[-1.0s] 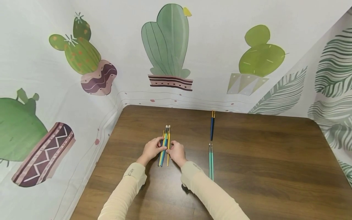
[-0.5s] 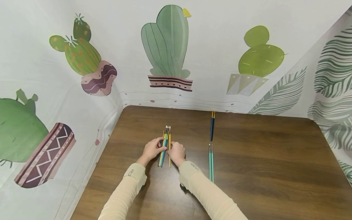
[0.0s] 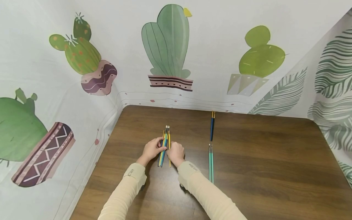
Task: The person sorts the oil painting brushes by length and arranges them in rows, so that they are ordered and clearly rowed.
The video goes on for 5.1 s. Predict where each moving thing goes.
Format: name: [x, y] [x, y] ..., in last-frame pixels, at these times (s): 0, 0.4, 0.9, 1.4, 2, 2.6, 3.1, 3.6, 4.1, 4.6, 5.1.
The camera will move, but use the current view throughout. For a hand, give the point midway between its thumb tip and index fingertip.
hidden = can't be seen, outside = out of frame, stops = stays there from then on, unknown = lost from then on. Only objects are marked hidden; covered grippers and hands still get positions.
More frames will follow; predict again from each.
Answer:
long yellow paintbrush: [170, 147] [170, 147] [170, 146] [170, 146] [171, 146] [171, 146] [172, 146] [180, 147] [206, 156] [216, 168] [215, 168]
right hand: [169, 149] [169, 149] [169, 147] [169, 148] [170, 147] [172, 145] [173, 146] [180, 147] [206, 156] [218, 168] [217, 168]

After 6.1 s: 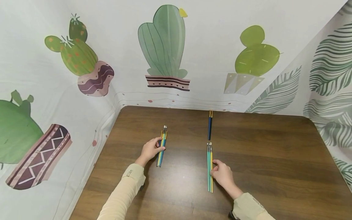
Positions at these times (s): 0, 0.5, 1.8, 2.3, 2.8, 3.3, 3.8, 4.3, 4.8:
right hand: [213, 167] [211, 163] [167, 147] stops

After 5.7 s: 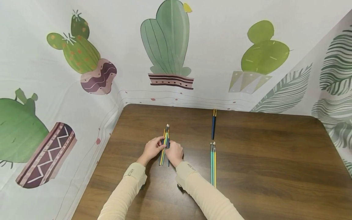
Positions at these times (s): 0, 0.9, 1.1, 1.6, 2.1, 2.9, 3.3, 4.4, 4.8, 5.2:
short dark blue paintbrush: [168, 147] [168, 146] [169, 147] [170, 146] [184, 137] [219, 125] stops
right hand: [168, 147] [168, 148] [167, 148] [169, 145] [183, 135] [219, 123] [219, 124] [219, 125] [207, 125] [178, 146]

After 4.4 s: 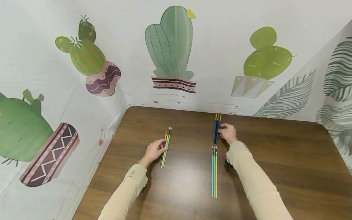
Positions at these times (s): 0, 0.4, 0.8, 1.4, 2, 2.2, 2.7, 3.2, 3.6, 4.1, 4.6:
long teal paintbrush: [167, 148] [167, 148] [167, 148] [167, 147] [171, 147] [174, 147] [178, 146] [175, 148] [175, 150] [196, 152] [218, 160]
right hand: [221, 128] [209, 128] [179, 149] [166, 152] [171, 149] [174, 147] [178, 148] [176, 151] [176, 155] [198, 157] [220, 165]

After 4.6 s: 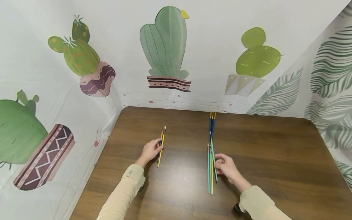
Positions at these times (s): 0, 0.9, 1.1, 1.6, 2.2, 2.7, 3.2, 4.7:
long teal paintbrush: [213, 158] [216, 169] [216, 169] [216, 169] [214, 169] [216, 169] [220, 169] [215, 169]
right hand: [215, 162] [218, 173] [218, 173] [218, 173] [216, 172] [213, 168] [219, 156] [216, 163]

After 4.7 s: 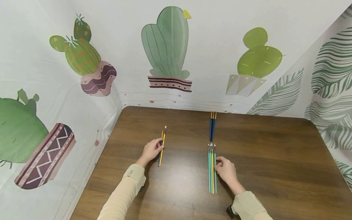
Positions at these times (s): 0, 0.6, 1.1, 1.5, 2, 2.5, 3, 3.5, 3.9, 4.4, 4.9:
long yellow paintbrush: [163, 147] [163, 147] [163, 147] [163, 147] [163, 146] [164, 146] [168, 145] [171, 145] stops
right hand: [217, 163] [212, 159] [178, 153] [169, 150] [164, 148] [165, 148] [168, 147] [171, 149] stops

